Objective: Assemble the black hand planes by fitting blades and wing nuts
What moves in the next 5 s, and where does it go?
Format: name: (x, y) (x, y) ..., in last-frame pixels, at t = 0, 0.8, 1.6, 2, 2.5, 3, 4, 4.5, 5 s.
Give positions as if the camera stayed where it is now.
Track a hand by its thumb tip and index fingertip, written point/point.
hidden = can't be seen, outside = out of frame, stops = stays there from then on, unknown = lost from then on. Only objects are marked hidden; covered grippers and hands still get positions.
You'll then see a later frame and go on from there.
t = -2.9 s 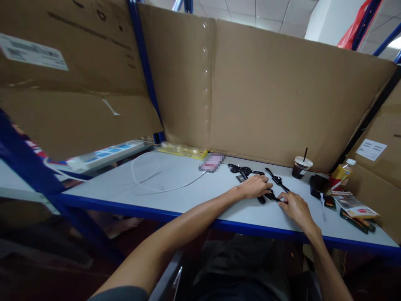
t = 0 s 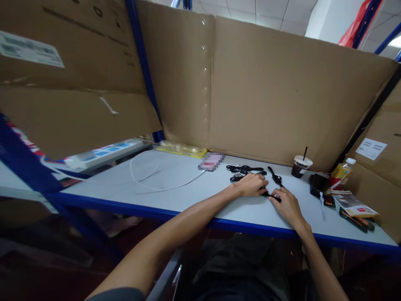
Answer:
left hand: (266, 190)/(263, 188) (264, 188)/(262, 189) (259, 189)/(264, 189) (259, 188)/(262, 191) (258, 187)/(262, 193) (258, 187)/(264, 193) (258, 186)/(265, 191) (258, 185)/(267, 190) (263, 191)/(264, 189)

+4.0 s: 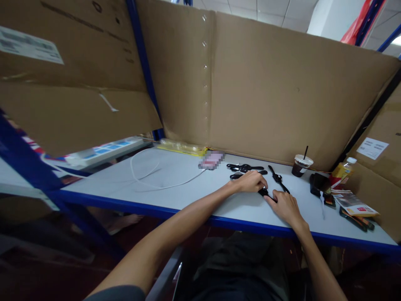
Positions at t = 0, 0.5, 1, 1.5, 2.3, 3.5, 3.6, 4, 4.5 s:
black smartwatch: (263, 191) (263, 191) (263, 191) (262, 191) (261, 191) (271, 188) (272, 189) (276, 191) (266, 182)
black smartwatch: (277, 178) (277, 178) (277, 178) (277, 178) (277, 178) (277, 178) (277, 178) (280, 181) (288, 187)
left hand: (259, 184)/(266, 190) (259, 184)/(267, 189) (264, 190)/(265, 188) (265, 186)/(262, 185) (256, 175)/(260, 171) (265, 190)/(270, 191) (266, 192)/(272, 191) (275, 197)/(277, 194) (264, 189)/(266, 186)
right hand: (267, 196)/(273, 202) (267, 196)/(273, 201) (267, 196)/(273, 201) (267, 196)/(273, 201) (267, 196)/(273, 201) (288, 192)/(286, 187) (288, 193)/(285, 189) (295, 196)/(292, 192) (294, 199)/(295, 197)

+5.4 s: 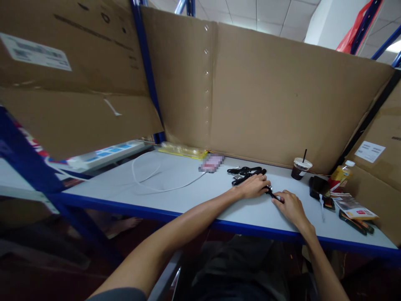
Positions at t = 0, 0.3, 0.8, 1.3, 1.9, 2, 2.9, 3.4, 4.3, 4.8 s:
left hand: (267, 189)/(268, 187) (266, 189)/(264, 186) (266, 190)/(259, 189) (262, 187)/(261, 187) (263, 184)/(262, 185) (262, 185)/(261, 186) (262, 187)/(260, 189) (264, 189)/(266, 191) (264, 189)/(265, 187) (264, 190)/(264, 192)

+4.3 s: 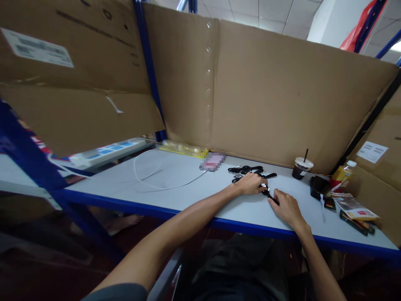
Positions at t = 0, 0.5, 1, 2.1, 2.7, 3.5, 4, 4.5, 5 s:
left hand: (265, 188)/(266, 187) (265, 189)/(264, 191) (263, 188)/(266, 187) (262, 187)/(267, 187) (265, 188)/(265, 187) (266, 176)/(264, 176) (247, 161)/(244, 165) (246, 169)/(243, 170) (247, 168)/(243, 170)

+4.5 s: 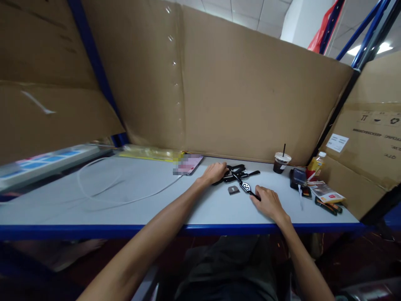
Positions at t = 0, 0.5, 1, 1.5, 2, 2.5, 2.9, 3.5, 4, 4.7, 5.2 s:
black smartwatch: (246, 187) (246, 188) (246, 187) (246, 188) (246, 187) (248, 187) (252, 190) (261, 189) (265, 188) (245, 186) (244, 182)
left hand: (227, 169)/(225, 170) (228, 168)/(224, 170) (228, 168)/(226, 170) (227, 169)/(228, 168) (226, 168)/(229, 166) (225, 171)/(229, 171) (225, 172)/(229, 173) (218, 166)/(219, 163) (220, 170)/(217, 165) (224, 168)/(219, 171) (226, 166)/(220, 171)
right hand: (253, 196)/(256, 196) (253, 196)/(255, 196) (253, 196)/(255, 196) (252, 196)/(255, 196) (252, 196)/(255, 196) (254, 196)/(256, 195) (258, 197)/(260, 198) (267, 196)/(268, 195) (270, 195)/(271, 194) (243, 199)/(246, 191) (245, 199)/(246, 192)

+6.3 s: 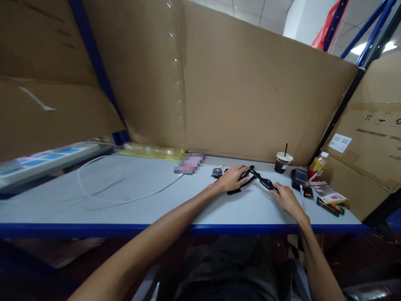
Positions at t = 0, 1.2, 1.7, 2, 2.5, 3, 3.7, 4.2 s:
black smartwatch: (266, 183) (261, 185) (262, 186) (264, 188) (253, 191) (250, 193) stops
black smartwatch: (235, 180) (226, 177) (230, 175) stops
small gray square piece: (235, 190) (235, 190) (235, 193) (234, 191) (232, 183) (250, 186) (252, 191) (252, 192)
left hand: (249, 178)/(251, 171) (236, 177)/(239, 172) (239, 194)/(234, 188) (236, 194)/(232, 187) (232, 187)/(236, 180) (250, 186)/(251, 185) (251, 189)/(251, 190) (250, 189)/(252, 190)
right hand: (272, 192)/(272, 192) (266, 191)/(268, 191) (270, 193)/(271, 193) (274, 196)/(271, 192) (264, 195)/(259, 191) (265, 197)/(260, 194) stops

